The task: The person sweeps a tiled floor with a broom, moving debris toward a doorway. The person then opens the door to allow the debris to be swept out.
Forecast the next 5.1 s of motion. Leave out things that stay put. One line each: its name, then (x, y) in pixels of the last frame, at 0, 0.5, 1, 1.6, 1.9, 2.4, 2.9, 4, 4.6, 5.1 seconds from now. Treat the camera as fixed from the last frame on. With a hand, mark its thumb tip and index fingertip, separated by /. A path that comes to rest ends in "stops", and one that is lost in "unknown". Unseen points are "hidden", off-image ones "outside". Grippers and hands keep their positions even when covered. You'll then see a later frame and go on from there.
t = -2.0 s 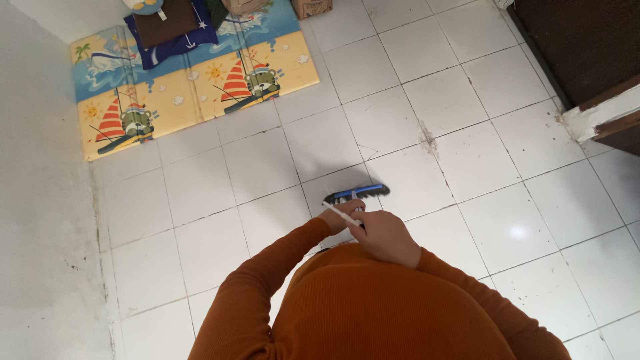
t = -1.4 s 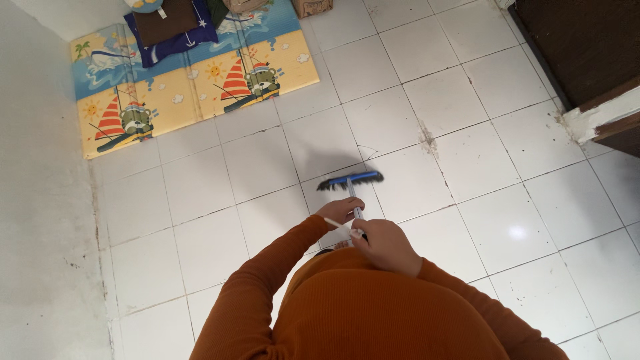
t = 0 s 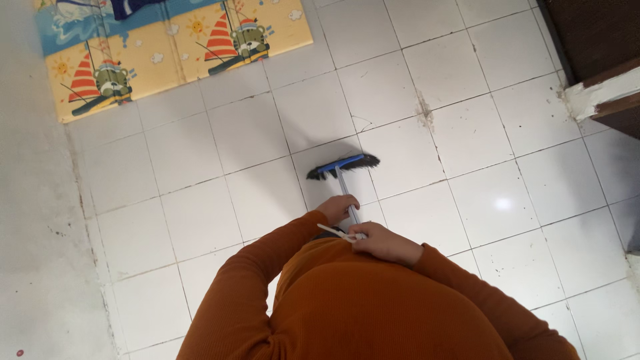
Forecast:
blue broom with black bristles: (343, 184) (341, 131) (350, 152) (331, 182) (335, 155) (338, 103) (333, 116) (331, 48) (310, 65) (297, 60)
left hand: (349, 214)/(356, 209) (339, 182)/(349, 161) (363, 189)/(365, 186) (339, 214)/(339, 204) (339, 179)/(341, 178) (331, 145)/(344, 140) (335, 157)/(340, 154) (328, 86)/(332, 86) (320, 117)/(322, 115) (300, 93)/(304, 96)
right hand: (354, 244)/(357, 247) (329, 190)/(334, 190) (349, 211)/(351, 214) (316, 220)/(318, 219) (323, 179)/(321, 177) (328, 163)/(330, 163) (320, 142)/(324, 150) (311, 76)/(313, 80) (294, 107)/(295, 109) (276, 93)/(274, 96)

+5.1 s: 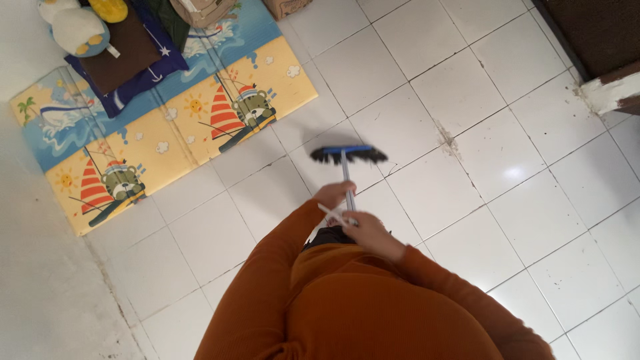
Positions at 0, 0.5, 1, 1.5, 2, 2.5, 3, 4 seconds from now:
blue broom with black bristles: (346, 171) (367, 141) (335, 183) (331, 121) (333, 57) (350, 94) (363, 65) (444, 106)
left hand: (348, 193)/(353, 194) (366, 178)/(371, 175) (331, 207)/(337, 200) (329, 150)/(330, 153) (337, 104)/(339, 96) (352, 135)/(356, 133) (364, 111)/(372, 102) (436, 144)/(443, 144)
right hand: (347, 229)/(342, 228) (364, 225)/(369, 224) (344, 230)/(340, 226) (309, 192)/(314, 183) (309, 113)/(314, 111) (338, 133)/(342, 133) (361, 114)/(361, 115) (469, 132)/(467, 135)

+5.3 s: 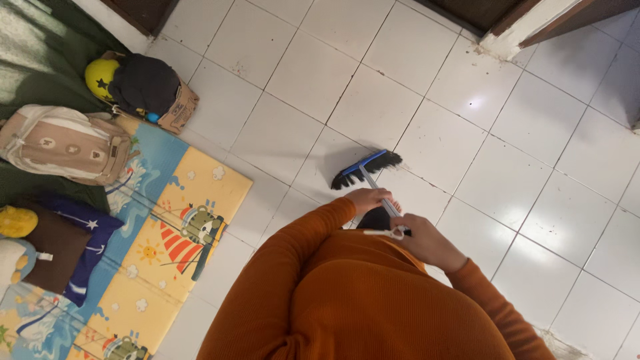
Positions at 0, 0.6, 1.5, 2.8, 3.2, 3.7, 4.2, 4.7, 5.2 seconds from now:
blue broom with black bristles: (370, 181) (390, 173) (407, 194) (450, 214) (445, 210) (423, 189) (445, 174) (459, 140) (486, 108)
left hand: (382, 205)/(387, 202) (395, 197)/(395, 194) (419, 212)/(417, 211) (464, 227)/(461, 218) (468, 216)/(456, 208) (444, 197)/(424, 191) (463, 176)/(430, 173) (480, 148)/(457, 144) (487, 115)/(461, 118)
right hand: (392, 236)/(399, 234) (421, 225)/(424, 227) (459, 260)/(467, 260) (526, 285)/(535, 279) (521, 272)/(527, 269) (488, 251)/(489, 251) (542, 234)/(543, 234) (535, 196)/(534, 193) (577, 144)/(567, 144)

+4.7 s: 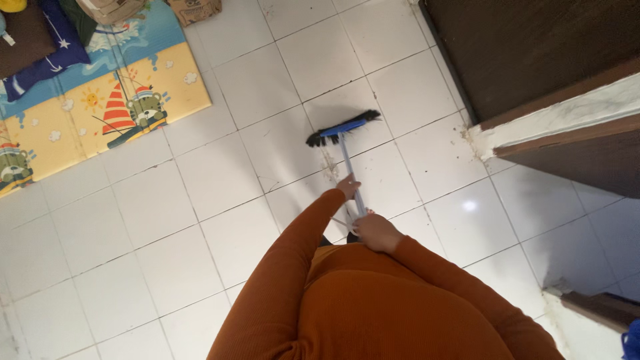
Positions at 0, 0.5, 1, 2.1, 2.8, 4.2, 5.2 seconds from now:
blue broom with black bristles: (346, 157) (373, 140) (378, 161) (392, 102) (384, 71) (413, 16) outside
left hand: (364, 180)/(355, 168) (384, 156)/(372, 150) (389, 175)/(373, 171) (411, 131)/(404, 140) (395, 95)/(383, 101) (421, 45)/(410, 47) (458, 8)/(456, 12)
right hand: (358, 234)/(361, 233) (395, 200)/(392, 198) (397, 221)/(404, 225) (433, 151)/(435, 157) (405, 121)/(410, 127) (452, 63)/(454, 69) outside/(492, 5)

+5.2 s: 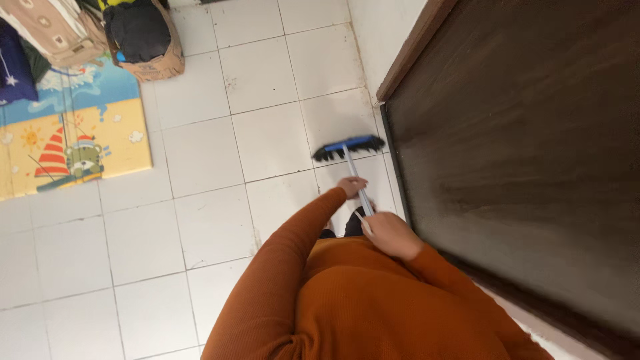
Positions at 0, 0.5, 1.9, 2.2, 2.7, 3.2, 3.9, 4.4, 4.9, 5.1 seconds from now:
blue broom with black bristles: (352, 168) (350, 118) (321, 181) (280, 163) (286, 217) (258, 192) (262, 238) (233, 211) (197, 184) (189, 218)
left hand: (372, 180)/(374, 180) (361, 129)/(359, 125) (341, 188)/(338, 188) (307, 174)/(298, 172) (315, 220)/(315, 221) (275, 198)/(279, 196) (284, 242)/(288, 244) (258, 216)/(260, 215) (226, 204)/(225, 199) (228, 227)/(237, 229)
right hand: (364, 225)/(372, 231) (362, 167)/(368, 174) (348, 227)/(357, 229) (317, 227)/(325, 230) (305, 276)/(318, 279) (261, 257)/(272, 258) (265, 302)/(278, 302) (232, 276)/(243, 278) (197, 265)/(207, 268) (180, 290)/(194, 298)

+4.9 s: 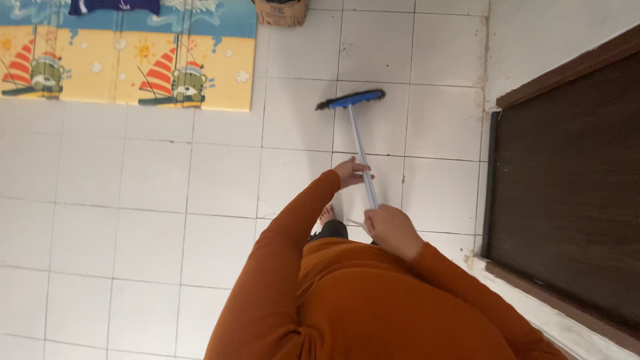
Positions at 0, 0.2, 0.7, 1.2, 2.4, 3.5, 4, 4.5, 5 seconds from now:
blue broom with black bristles: (358, 140) (353, 171) (330, 152) (323, 161) (327, 97) (293, 47) (255, 56) (249, 28) (262, 20)
left hand: (365, 167)/(353, 161) (368, 190)/(368, 195) (337, 168)/(337, 169) (337, 182)/(338, 185) (338, 123)/(339, 128) (309, 79)/(310, 86) (280, 89)/(281, 94) (275, 62)/(277, 68) (292, 46)/(295, 51)
right hand: (366, 219)/(371, 225) (370, 239)/(377, 250) (322, 211)/(331, 221) (319, 230)/(326, 235) (320, 137)/(330, 149) (271, 74)/(280, 88) (243, 69)/(257, 82) (270, 68)/(277, 72) (299, 49)/(301, 56)

